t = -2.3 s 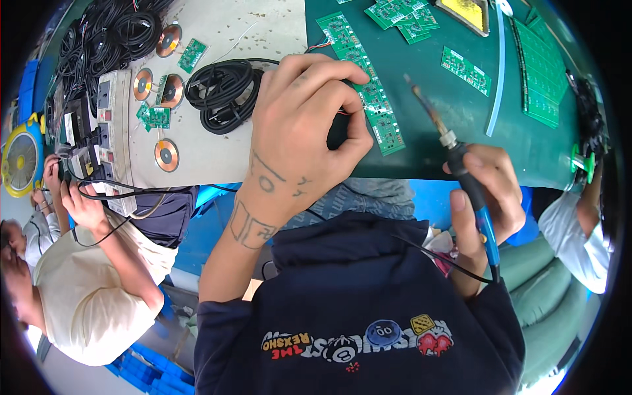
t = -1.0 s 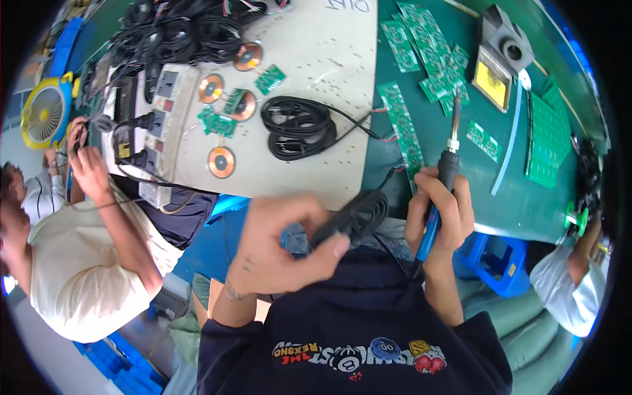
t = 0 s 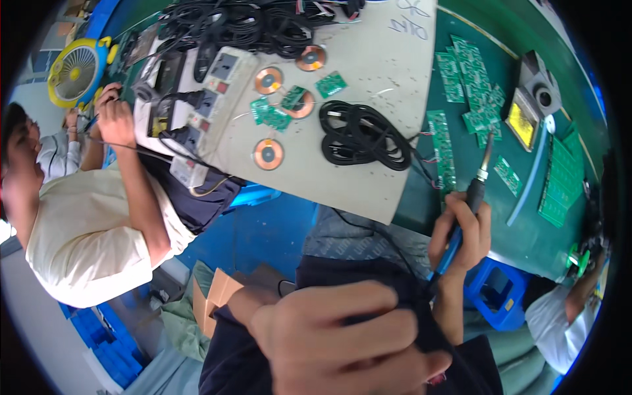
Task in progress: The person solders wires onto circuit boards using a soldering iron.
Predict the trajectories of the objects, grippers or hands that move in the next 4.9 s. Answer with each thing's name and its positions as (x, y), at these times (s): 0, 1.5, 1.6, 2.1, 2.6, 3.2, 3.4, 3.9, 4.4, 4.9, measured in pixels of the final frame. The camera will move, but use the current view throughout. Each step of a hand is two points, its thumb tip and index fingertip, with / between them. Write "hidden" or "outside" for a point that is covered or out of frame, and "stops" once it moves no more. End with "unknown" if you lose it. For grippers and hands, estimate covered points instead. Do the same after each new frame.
blue and black soldering iron: (474, 196) (465, 194) (463, 193) (486, 205) (464, 210) (467, 210) (474, 211) (477, 211) (475, 209) (471, 211)
coiled black cable: hidden (301, 16) (299, 37) (371, 251) (385, 270) (388, 264) (389, 261) stops
left hand: (444, 335)/(400, 368) outside (223, 55)/(190, 18) (367, 244)/(366, 219) (385, 264)/(389, 241) (387, 260)/(390, 236) (388, 259)/(391, 236) (388, 253)/(388, 237) (388, 250)/(389, 230) (386, 241)/(387, 221)
right hand: (446, 213)/(445, 196) (438, 210)/(440, 194) (438, 211)/(440, 195) (453, 221)/(457, 210) (399, 246)/(419, 241) (401, 244)/(423, 242) (404, 246)/(431, 247) (409, 241)/(443, 241) (409, 242)/(440, 238) (403, 242)/(429, 239)

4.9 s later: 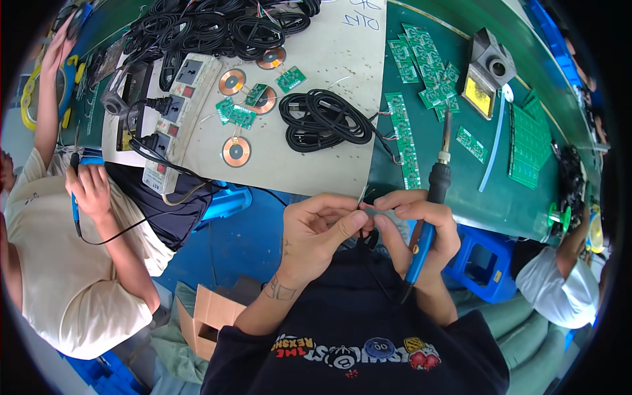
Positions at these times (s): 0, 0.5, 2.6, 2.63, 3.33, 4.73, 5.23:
blue and black soldering iron: (439, 180) (418, 194) (436, 150) (437, 151) (454, 182) (463, 169) (457, 166)
coiled black cable: (367, 237) (349, 234) (367, 219) (367, 219) (364, 224) (385, 214) (386, 205)
left hand: (362, 222)/(360, 204) (353, 213)/(354, 200) (367, 204)/(369, 193) (367, 203)/(369, 192) (368, 196)/(369, 179) (379, 212)/(382, 204) (378, 202)/(377, 192)
right hand: (379, 220)/(402, 212) (364, 219)/(370, 221) (379, 197)/(395, 187) (379, 196)/(397, 186) (394, 207)/(408, 209) (400, 211)/(425, 209) (394, 203)/(420, 208)

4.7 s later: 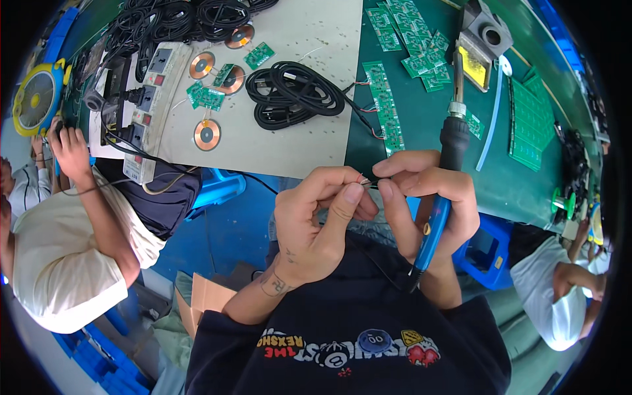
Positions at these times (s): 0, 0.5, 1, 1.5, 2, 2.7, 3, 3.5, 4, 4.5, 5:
blue and black soldering iron: (453, 140) (447, 138) (438, 130) (426, 131) (419, 132) (445, 139) (399, 105) (375, 103) (378, 101) (444, 139) (452, 198)
coiled black cable: (364, 193) (366, 184) (365, 182) (329, 217) (326, 219) (314, 182) (319, 183) (316, 185) (316, 185) (317, 186) (362, 187)
left hand: (359, 191)/(362, 182) (359, 180)/(357, 170) (360, 185)/(357, 175) (356, 193)/(352, 185) (359, 196)/(357, 190) (340, 159)/(339, 157) stops
right hand: (382, 190)/(409, 186) (377, 182)/(404, 185) (374, 181)/(404, 182) (368, 187)/(400, 187) (366, 186)/(393, 183) (414, 138)/(410, 96) (387, 120)/(385, 78) (370, 122)/(365, 84) (373, 121)/(369, 83) (423, 161)/(436, 127) (444, 219)/(457, 197)

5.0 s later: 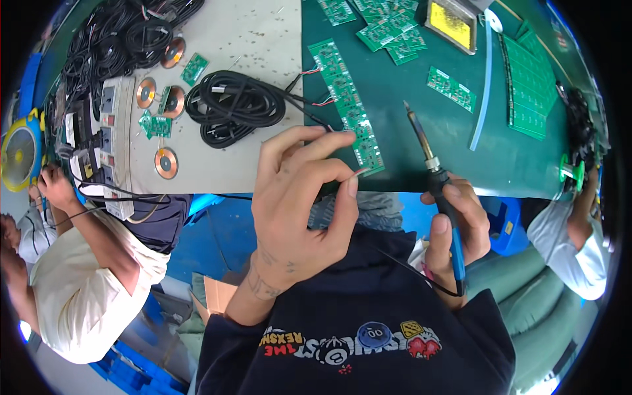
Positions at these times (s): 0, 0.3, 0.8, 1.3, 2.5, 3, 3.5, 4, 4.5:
blue and black soldering iron: (440, 190) (440, 196) (406, 221) (407, 219) (423, 190) (420, 183) (412, 170) (430, 210) (394, 231)
coiled black cable: (327, 192) (327, 182) (331, 182) (334, 179) (337, 176) (333, 175) (336, 176) (336, 140) (333, 166)
left hand: (345, 180)/(351, 175) (338, 169)/(340, 165) (340, 171)/(341, 171) (340, 168)/(341, 165) (348, 163)/(351, 157) (343, 162)/(345, 155) (346, 167)/(346, 163) (337, 166)/(341, 163) (331, 164)/(337, 160)
right hand: (431, 214)/(446, 188) (430, 224)/(441, 201) (400, 246)/(399, 223) (399, 244)/(397, 221) (406, 221)/(404, 201) (395, 209)/(392, 191) (385, 196)/(388, 171) (403, 238)/(423, 212) (385, 250)/(394, 224)

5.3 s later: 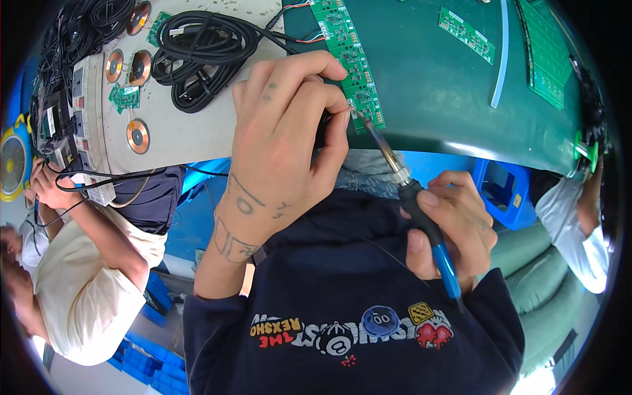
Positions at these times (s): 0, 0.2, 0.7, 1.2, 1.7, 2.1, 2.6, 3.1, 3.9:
blue and black soldering iron: (415, 200) (429, 197) (416, 198) (458, 195) (443, 170) (439, 161) (437, 160) (468, 162) (449, 194)
coiled black cable: (322, 130) (317, 133) (312, 136) (312, 132) (323, 140) (323, 140) (324, 138) (328, 138) (338, 133)
left hand: (326, 117)/(335, 112) (325, 118)/(333, 114) (325, 120)/(331, 115) (324, 125)/(327, 119) (329, 130)/(330, 125) (329, 131)/(331, 127) (328, 132)/(333, 125) (331, 132)/(337, 124) (338, 126)/(344, 121)
right hand: (404, 225)/(414, 193) (415, 227)/(427, 196) (408, 228)/(417, 197) (466, 254)/(456, 191) (477, 231)/(446, 161) (463, 217)/(441, 159) (456, 222)/(435, 154) (503, 228)/(472, 156) (453, 228)/(455, 188)

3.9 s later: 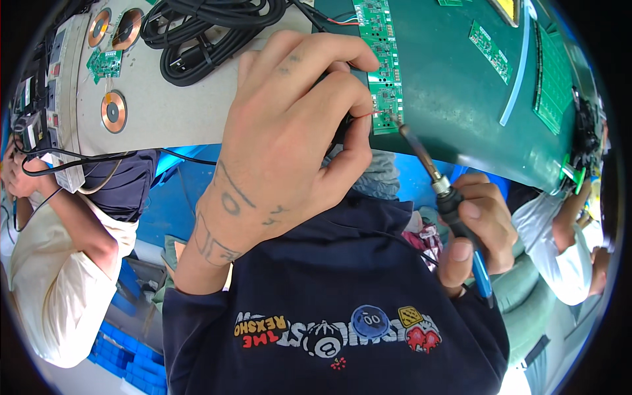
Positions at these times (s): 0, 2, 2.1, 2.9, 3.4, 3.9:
blue and black soldering iron: (451, 208) (449, 209) (450, 206) (530, 65) (526, 54) (544, 73)
coiled black cable: (343, 129) (339, 133) (341, 131) (328, 138) stops
right hand: (451, 242)/(460, 204) (445, 249)/(452, 207) (446, 245)/(455, 202) (540, 87)/(530, 55) (514, 63)/(520, 40) (527, 80)/(539, 58)

